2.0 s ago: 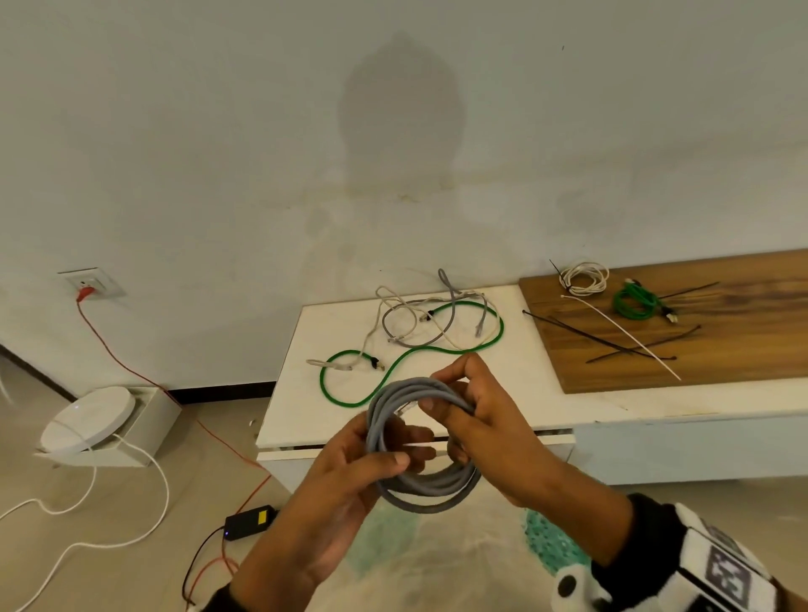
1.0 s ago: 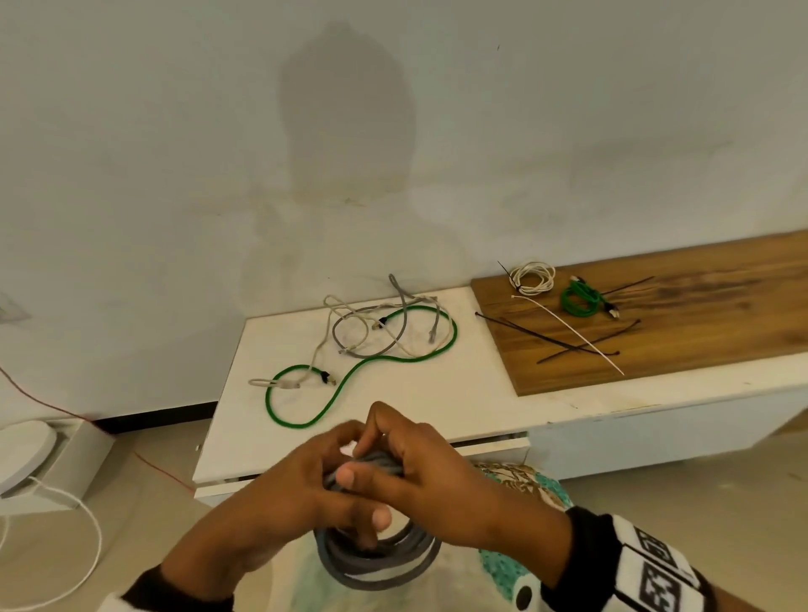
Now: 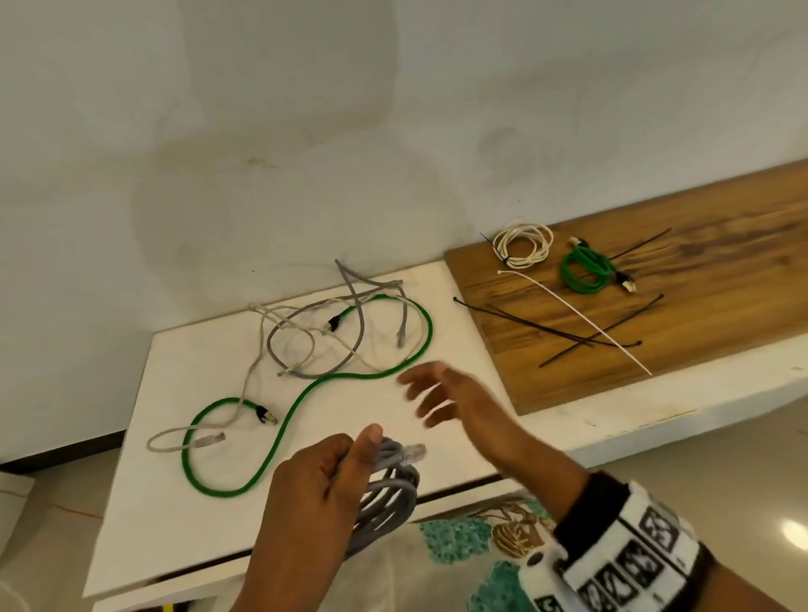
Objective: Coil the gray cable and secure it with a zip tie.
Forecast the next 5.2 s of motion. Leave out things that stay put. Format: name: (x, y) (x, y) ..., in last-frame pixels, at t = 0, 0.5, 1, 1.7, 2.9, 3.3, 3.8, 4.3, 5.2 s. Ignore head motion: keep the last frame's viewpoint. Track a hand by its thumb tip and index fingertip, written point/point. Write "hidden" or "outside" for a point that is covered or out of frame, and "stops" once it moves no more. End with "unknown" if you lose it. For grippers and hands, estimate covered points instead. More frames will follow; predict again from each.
thick gray coiled cable: (379, 495) (374, 466) (343, 516) outside hidden hidden hidden outside hidden
black zip tie: (603, 331) (599, 321) (591, 263) (346, 479) hidden outside hidden hidden hidden
left hand: (386, 421)/(373, 498) (356, 415)/(376, 474) (285, 447)/(295, 532) outside unknown
right hand: (430, 365)/(399, 381) (547, 369)/(541, 361) (613, 246)/(616, 243) (589, 513)/(603, 554) unknown

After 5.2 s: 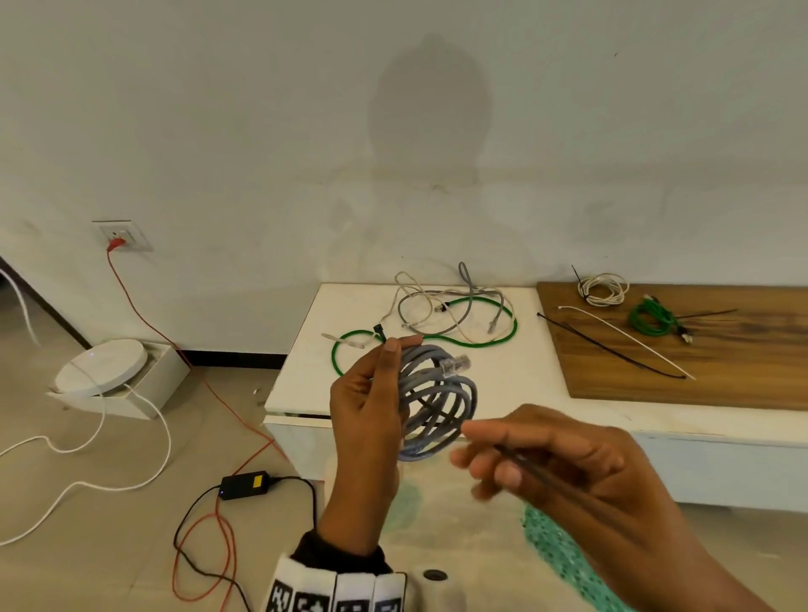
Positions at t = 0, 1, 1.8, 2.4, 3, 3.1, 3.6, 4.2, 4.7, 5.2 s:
thick gray coiled cable: (433, 401) (434, 386) (432, 380) (433, 378) (425, 387) (424, 393) (441, 405) (458, 430) stops
black zip tie: (473, 435) (406, 389) (427, 409) (420, 419) (444, 429) (448, 422) (496, 401) (465, 404) (493, 403) (494, 399)
left hand: (391, 344)/(420, 344) (386, 334)/(418, 330) (383, 332)/(420, 320) (382, 337)/(416, 325) (377, 333)/(415, 324) (379, 338)/(417, 329) (395, 343)/(435, 354) (434, 347)/(481, 372) (440, 346)/(485, 366) (442, 343)/(485, 364)
right hand: (503, 467)/(466, 428) (406, 473)/(405, 418) (416, 407)/(400, 402) (413, 406)/(403, 410) (446, 434)/(423, 407) (479, 438)/(439, 419) (512, 321)/(526, 249) (459, 326)/(444, 306) (465, 346)/(467, 333) (467, 339)/(470, 326)

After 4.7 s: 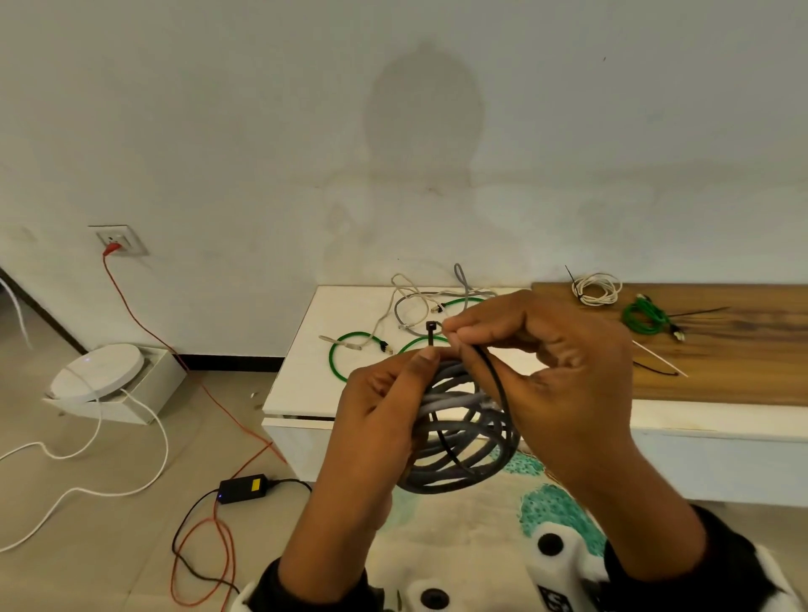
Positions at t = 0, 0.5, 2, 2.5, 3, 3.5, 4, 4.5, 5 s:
thick gray coiled cable: (457, 427) (457, 425) (487, 456) (489, 459) (485, 453) (493, 446) (513, 455) (470, 447) (462, 431)
black zip tie: (486, 397) (486, 394) (456, 405) (430, 399) (435, 398) (430, 376) (470, 369) (454, 374) (501, 275)
left hand: (435, 343)/(478, 362) (437, 340)/(478, 360) (467, 391)/(502, 424) (494, 389)/(496, 395) (469, 376)/(487, 362) (500, 389)/(486, 382) (472, 371)/(479, 397) (470, 385)/(471, 416) (488, 407)/(480, 400)
right hand: (459, 342)/(460, 330) (460, 336)/(463, 323) (459, 332)/(453, 314) (458, 336)/(448, 323) (461, 341)/(444, 324) (482, 312)/(460, 310) (508, 295)/(498, 293) (491, 330)/(487, 336) (469, 383)/(466, 376)

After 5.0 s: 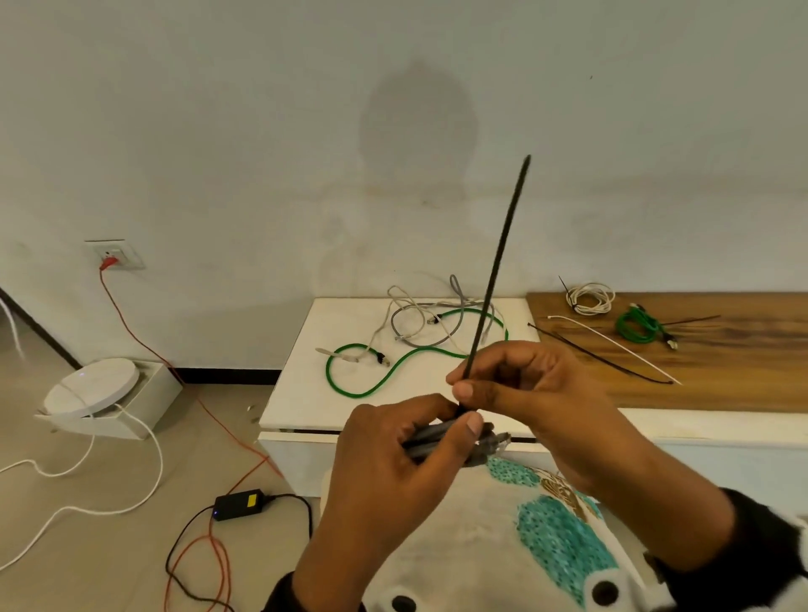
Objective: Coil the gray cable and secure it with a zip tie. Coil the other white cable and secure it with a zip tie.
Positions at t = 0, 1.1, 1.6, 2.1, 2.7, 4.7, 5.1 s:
thick gray coiled cable: (457, 444) (470, 485) (467, 482) (480, 482) (460, 428) (712, 355) (712, 355)
black zip tie: (492, 290) (435, 358) (427, 331) (447, 360) (436, 353) (693, 304) (693, 304)
loose white cable: (385, 318) (385, 318) (385, 318) (385, 318) (385, 318) (438, 301) (439, 245)
left hand: (481, 420)/(475, 412) (455, 407)/(472, 457) (468, 413)/(480, 462) (517, 479)/(502, 469) (489, 362)/(493, 354) (411, 341)/(430, 329) (445, 314)/(411, 273)
right hand: (463, 397)/(459, 389) (437, 387)/(432, 401) (437, 393)/(433, 396) (447, 394)/(446, 398) (503, 360)/(476, 368) (496, 300)/(493, 294) (457, 227)/(450, 224)

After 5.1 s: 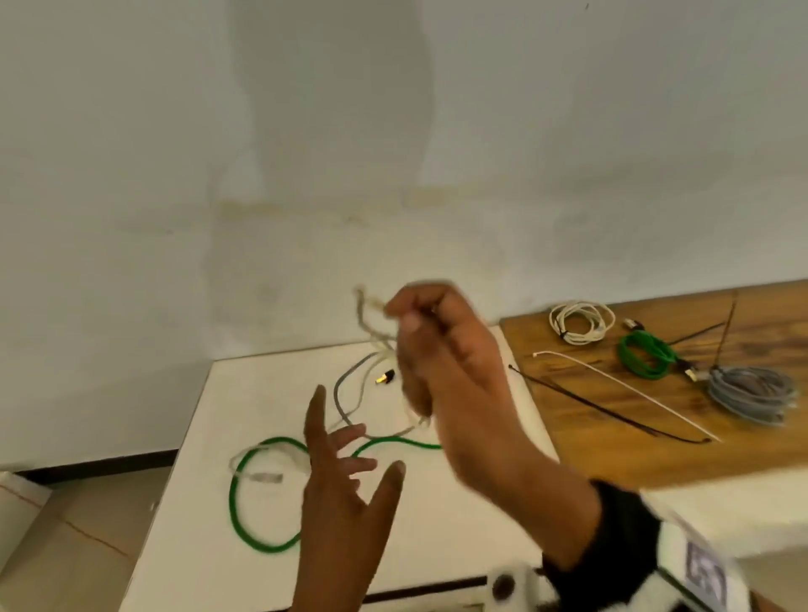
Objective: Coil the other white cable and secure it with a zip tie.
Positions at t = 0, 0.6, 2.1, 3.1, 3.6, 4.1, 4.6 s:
loose white cable: (372, 341) (295, 455) outside hidden hidden outside outside
left hand: (401, 452)/(329, 384) (301, 373)/(335, 376) outside unknown
right hand: (405, 322)/(390, 324) (317, 585)/(310, 585) outside unknown

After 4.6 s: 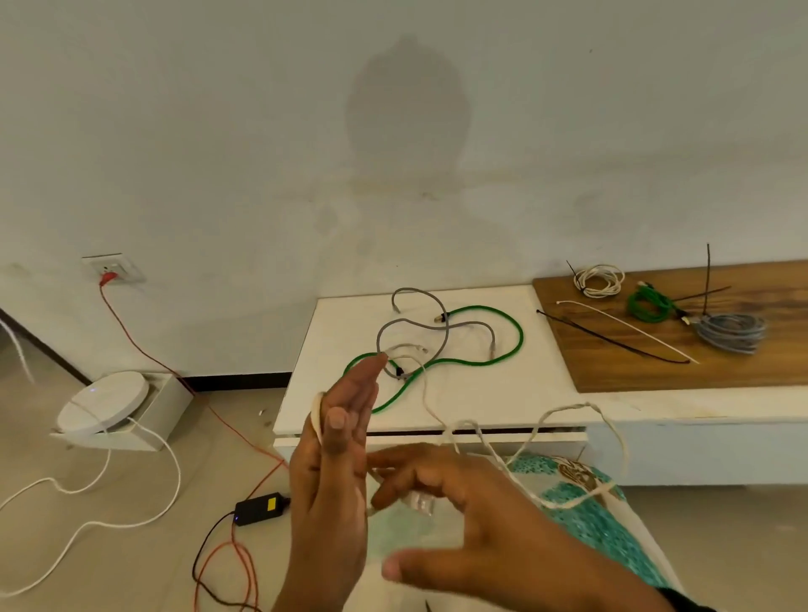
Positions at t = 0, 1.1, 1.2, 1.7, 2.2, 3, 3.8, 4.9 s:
loose white cable: (454, 442) (443, 425) (426, 419) (378, 470) (369, 500) (382, 411) (329, 436) (337, 417)
left hand: (340, 414)/(373, 363) (407, 429)/(464, 500) (407, 433)/(469, 503) (329, 371)/(384, 370) (294, 354)/(312, 443) (380, 406)/(420, 433) (238, 340)/(294, 350) (331, 365)/(392, 373)
right hand: (376, 549)/(368, 502) (412, 440)/(450, 432) (397, 427)/(427, 426) (365, 525)/(351, 447) (390, 529)/(402, 574) (400, 368)/(380, 351) (393, 486)/(381, 505) (358, 425)/(332, 387)

